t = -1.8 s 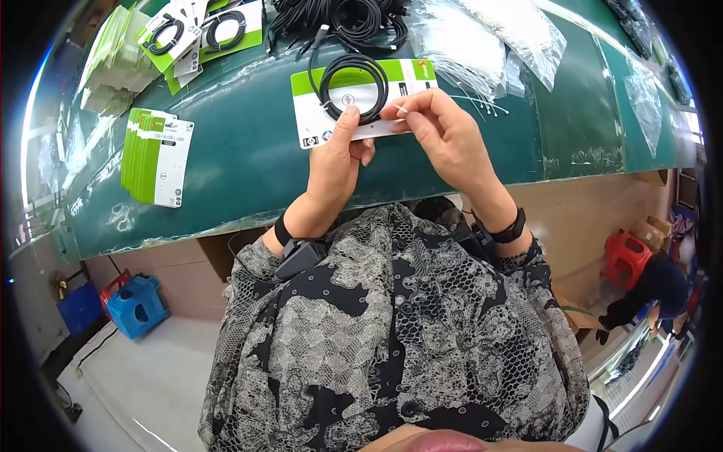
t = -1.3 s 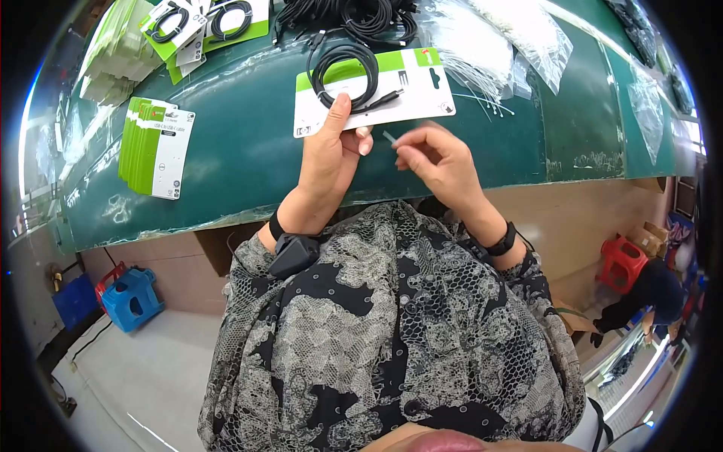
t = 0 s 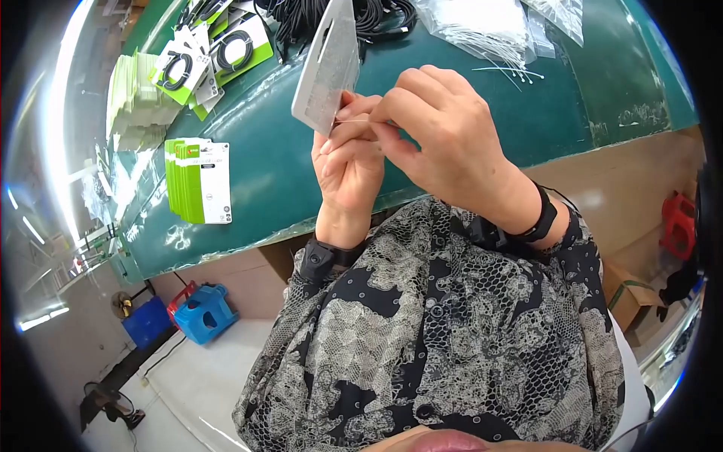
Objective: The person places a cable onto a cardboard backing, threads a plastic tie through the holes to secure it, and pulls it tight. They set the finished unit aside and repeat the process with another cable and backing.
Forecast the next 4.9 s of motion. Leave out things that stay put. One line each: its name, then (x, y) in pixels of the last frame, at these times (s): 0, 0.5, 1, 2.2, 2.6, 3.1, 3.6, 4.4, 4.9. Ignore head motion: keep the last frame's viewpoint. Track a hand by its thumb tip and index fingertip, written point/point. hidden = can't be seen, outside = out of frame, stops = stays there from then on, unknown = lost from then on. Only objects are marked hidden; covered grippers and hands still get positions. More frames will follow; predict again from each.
green and white backing card: (328, 66) (340, 65) (332, 63) (365, 81) (376, 90) (374, 86) (442, 163) (431, 164) (435, 162)
coiled black cable: hidden (322, 59) (312, 60) (343, 73) (364, 83) (376, 82) (504, 179) (524, 247) (518, 248)
white plastic tie: (357, 121) (359, 121) (360, 117) (381, 135) (402, 140) hidden hidden hidden hidden
left hand: (326, 102)/(339, 93) (327, 102)/(340, 93) (326, 98)/(340, 91) (350, 100)/(347, 80) (368, 109)/(363, 91) (373, 113)/(363, 95) (397, 170)/(386, 149) (387, 188)/(386, 173) (389, 187)/(389, 169)
right hand: (389, 120)/(396, 118) (387, 121)/(394, 117) (390, 117)/(400, 114) (426, 117)/(416, 100) (403, 118)/(378, 101) (408, 126)/(404, 121) (411, 140)/(393, 114) (423, 201)/(391, 155) (429, 204)/(395, 164)

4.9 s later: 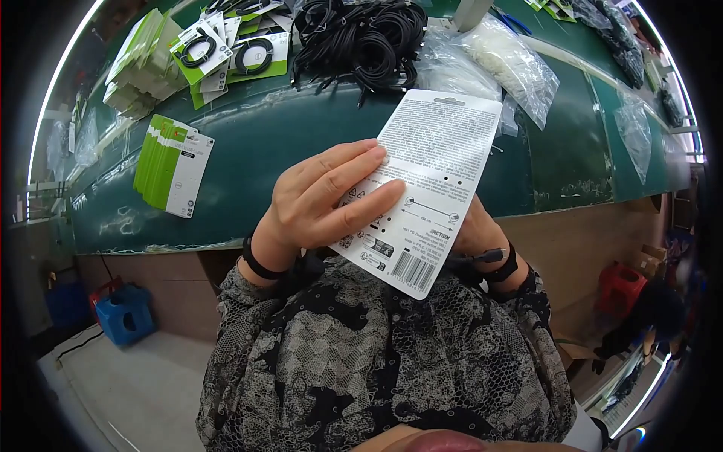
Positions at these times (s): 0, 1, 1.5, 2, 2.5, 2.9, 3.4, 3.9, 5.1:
green and white backing card: (420, 190) (370, 107) (374, 107) (377, 111) (379, 112) (387, 108) (393, 124) (389, 129) (380, 174)
coiled black cable: (474, 259) (381, 111) (384, 108) (389, 112) (386, 110) (371, 108) (382, 122) (381, 122) (380, 178)
white plastic tie: hidden (380, 127) (385, 126) (385, 127) (382, 135) (378, 143) (378, 156) (381, 153) (410, 180)
left hand: (386, 200)/(398, 182) (368, 129)/(364, 123) (371, 126)/(365, 117) (375, 131)/(370, 124) (374, 133)/(370, 124) (364, 133)/(370, 119) (372, 147)/(376, 130) (368, 148)/(371, 133) (347, 155)/(366, 136)
right hand: (404, 226)/(385, 189) (400, 133)/(398, 127) (401, 130)/(404, 127) (400, 132)/(403, 130) (395, 131)/(396, 130) (447, 117)/(447, 100) (404, 142)/(400, 123) (390, 151)/(389, 133) (416, 165)/(403, 164)

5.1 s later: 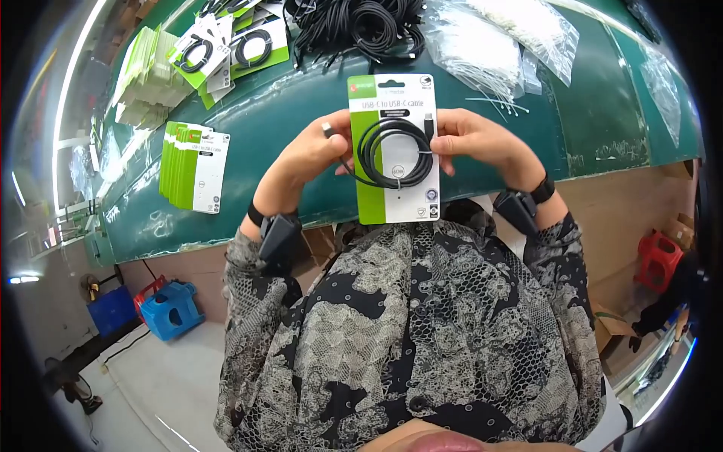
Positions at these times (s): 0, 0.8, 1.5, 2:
green and white backing card: (393, 148) (397, 113) stops
coiled black cable: (393, 153) (408, 116) (416, 109) (416, 108)
left hand: (351, 133)/(374, 110) (388, 123)/(391, 120) (410, 135)/(405, 128) (410, 129)/(404, 122)
right hand: (429, 134)/(417, 134) (412, 146)/(410, 129) (430, 142)/(420, 122) (418, 135)/(417, 85)

